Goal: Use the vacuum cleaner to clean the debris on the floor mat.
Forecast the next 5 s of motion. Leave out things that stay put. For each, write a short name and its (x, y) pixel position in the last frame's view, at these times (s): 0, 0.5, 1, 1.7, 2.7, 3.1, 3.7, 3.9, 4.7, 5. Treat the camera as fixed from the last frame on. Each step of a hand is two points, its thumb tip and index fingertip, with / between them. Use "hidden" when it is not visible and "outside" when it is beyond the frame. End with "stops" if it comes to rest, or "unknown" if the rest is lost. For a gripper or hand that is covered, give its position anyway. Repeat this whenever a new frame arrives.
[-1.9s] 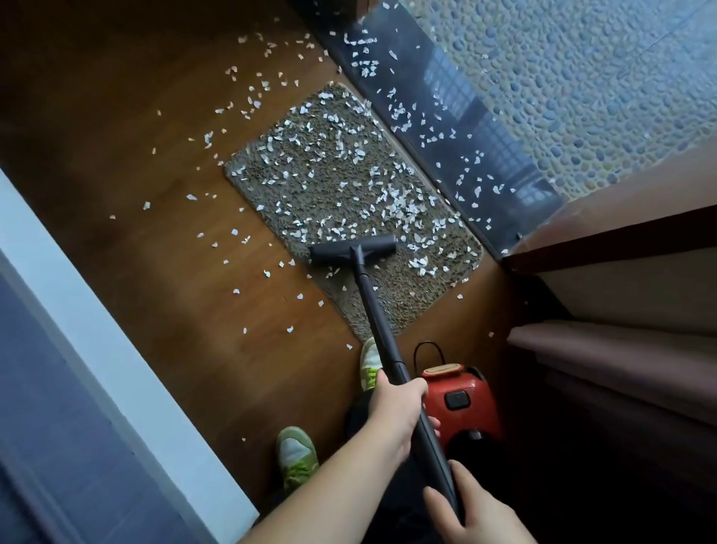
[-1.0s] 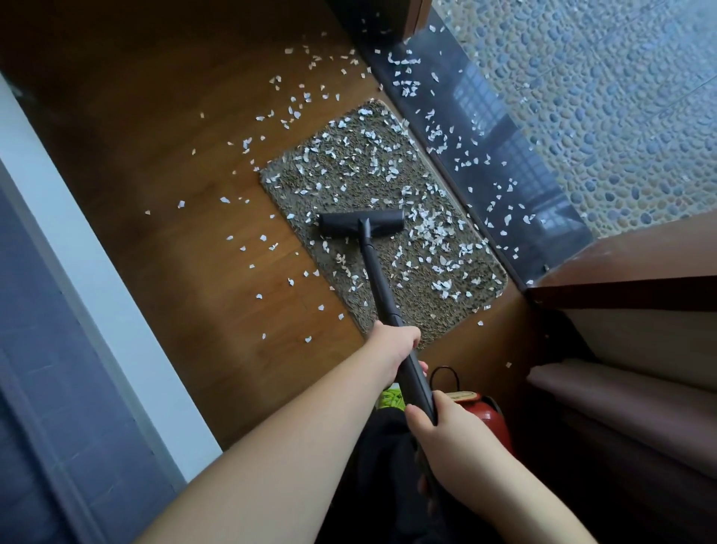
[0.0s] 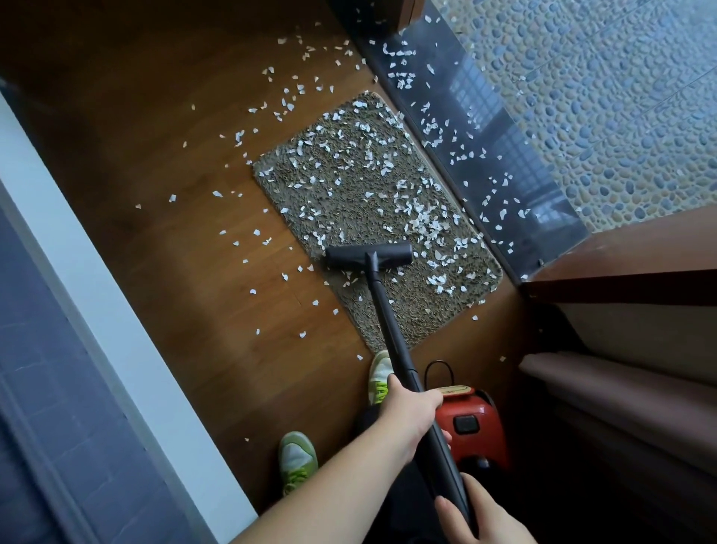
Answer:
black vacuum wand with floor nozzle: (394, 339) (426, 310) (433, 295) hidden (454, 311) (450, 334) (437, 344) (420, 308) (395, 256) (399, 251)
left hand: (434, 398)/(402, 373) (464, 361)/(427, 337) (460, 343)/(424, 322) unknown
right hand: (432, 459)/(440, 429) (466, 415)/(464, 405) (469, 397)/(469, 393) unknown

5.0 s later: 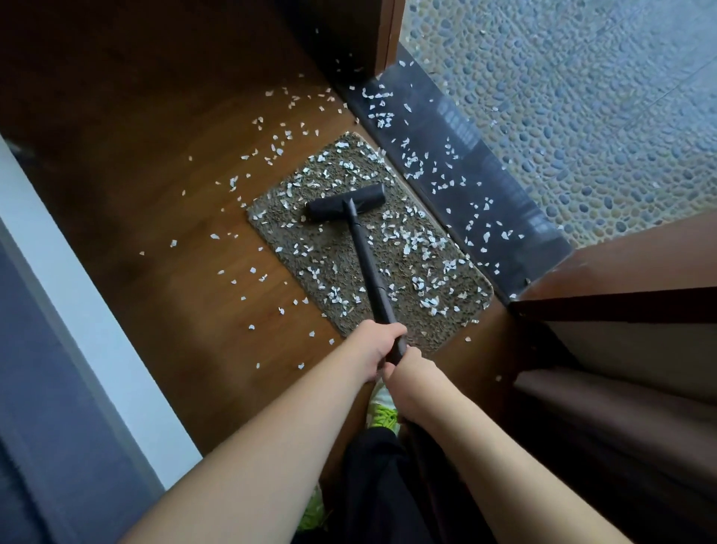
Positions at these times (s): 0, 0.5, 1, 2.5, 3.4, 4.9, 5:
black vacuum wand with floor nozzle: (376, 289) (387, 287) (374, 281) (367, 288) (326, 268) (332, 264) (333, 265)
left hand: (407, 329)/(401, 334) (413, 322)/(410, 328) (400, 333)/(394, 330) (394, 348)/(388, 343) (352, 309)/(352, 309) (356, 296)/(353, 298) (357, 301)/(354, 301)
right hand: (385, 361)/(405, 356) (409, 384)/(425, 378) (392, 394)/(408, 394) (371, 384)/(394, 392) (335, 353)/(353, 353) (338, 342)/(358, 341) (336, 343)/(359, 345)

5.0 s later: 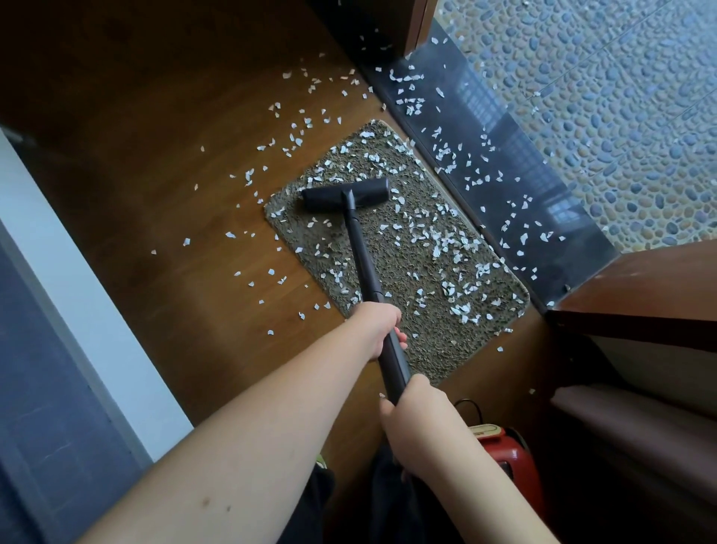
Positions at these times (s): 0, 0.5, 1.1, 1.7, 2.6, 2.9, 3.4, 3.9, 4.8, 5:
black vacuum wand with floor nozzle: (371, 285) (374, 323) (341, 320) (308, 306) (309, 265) (309, 268) (321, 308) stops
left hand: (395, 323)/(390, 320) (406, 385)/(402, 379) (378, 373)/(375, 368) (345, 343)/(345, 343) (345, 297)/(343, 297) (346, 301)/(344, 301) (366, 361)/(365, 357) (361, 363)/(360, 359) (361, 359)/(359, 357) (359, 356)/(355, 352)
right hand: (383, 386)/(407, 385) (390, 463)/(417, 457) (364, 455)/(387, 447) (328, 416)/(348, 414) (329, 356)/(353, 348) (330, 362)/(354, 353) (340, 436)/(366, 417) (339, 438)/(365, 418) (341, 434)/(366, 418) (345, 434)/(370, 435)

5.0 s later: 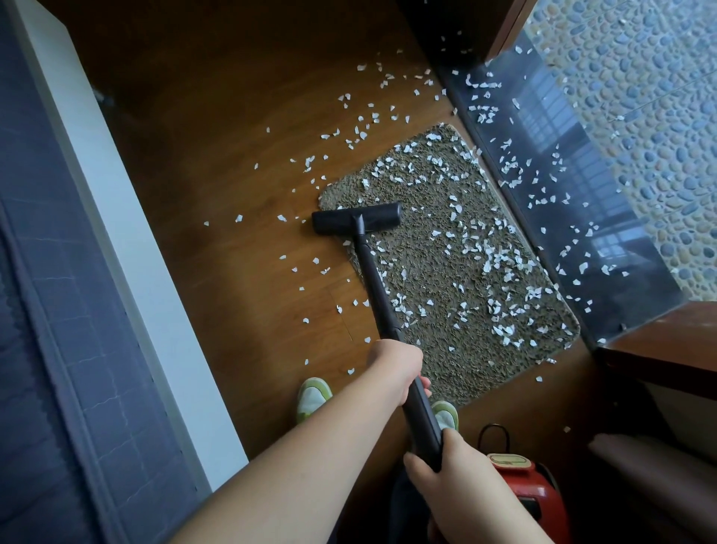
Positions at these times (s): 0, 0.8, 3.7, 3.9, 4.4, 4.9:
black vacuum wand with floor nozzle: (382, 310) (382, 291) (367, 294) (378, 311) (362, 294) (349, 296)
left hand: (410, 362)/(403, 356) (410, 339)/(405, 339) (400, 350)/(400, 349) (415, 378)/(410, 376) (396, 346)/(395, 346) (386, 349)/(387, 351)
right hand: (402, 442)/(426, 447) (396, 414)/(421, 425) (379, 408)/(406, 406) (389, 465)/(427, 439) (374, 412)/(401, 414) (369, 417)/(394, 417)

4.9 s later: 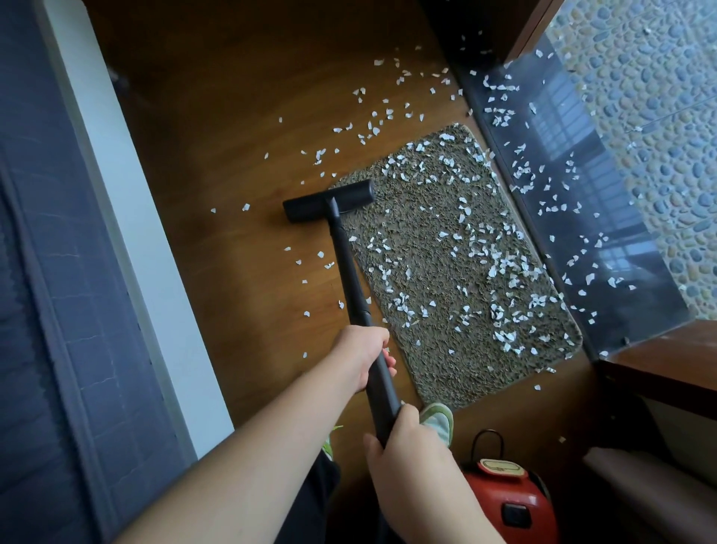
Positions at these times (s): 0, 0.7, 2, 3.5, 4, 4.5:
black vacuum wand with floor nozzle: (353, 292) (349, 286) (435, 258) (439, 262) (460, 275) (471, 244)
left hand: (386, 348)/(387, 349) (380, 334)/(379, 333) (452, 304)/(445, 301) (443, 292)/(429, 295) (468, 321)/(457, 320) (477, 283)/(467, 282)
right hand: (367, 414)/(392, 416) (361, 400)/(386, 401) (438, 356)/(461, 364) (436, 378)/(443, 374) (461, 386)/(466, 377) (471, 337)/(484, 316)

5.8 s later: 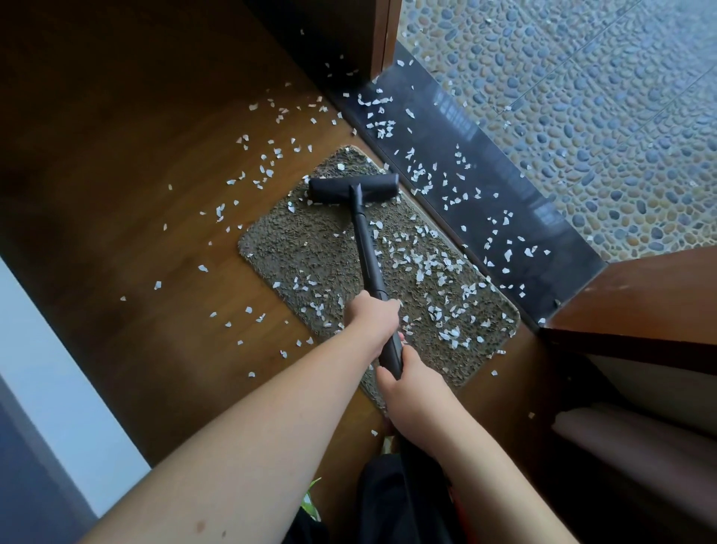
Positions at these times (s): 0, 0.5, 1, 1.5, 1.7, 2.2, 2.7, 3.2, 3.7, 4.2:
black vacuum wand with floor nozzle: (373, 276) (371, 336) (363, 363) (350, 323) (346, 289) (337, 239) (350, 267) (355, 249) (357, 214) (375, 241)
left hand: (393, 303)/(386, 302) (401, 368)/(387, 364) (393, 408)/(382, 398) (382, 359)/(372, 358) (375, 317)/(366, 317) (366, 258)/(353, 261) (380, 298)/(370, 298) (384, 278)/(375, 279) (377, 233)/(363, 237) (399, 262)/(387, 263)
right hand: (377, 364)/(388, 350) (385, 457)/(400, 409) (382, 510)/(409, 455) (367, 446)/(380, 394) (361, 392)/(372, 371) (345, 306)/(355, 304) (368, 362)/(376, 342) (365, 338)/(375, 330) (360, 273)/(367, 269) (373, 309)/(387, 307)

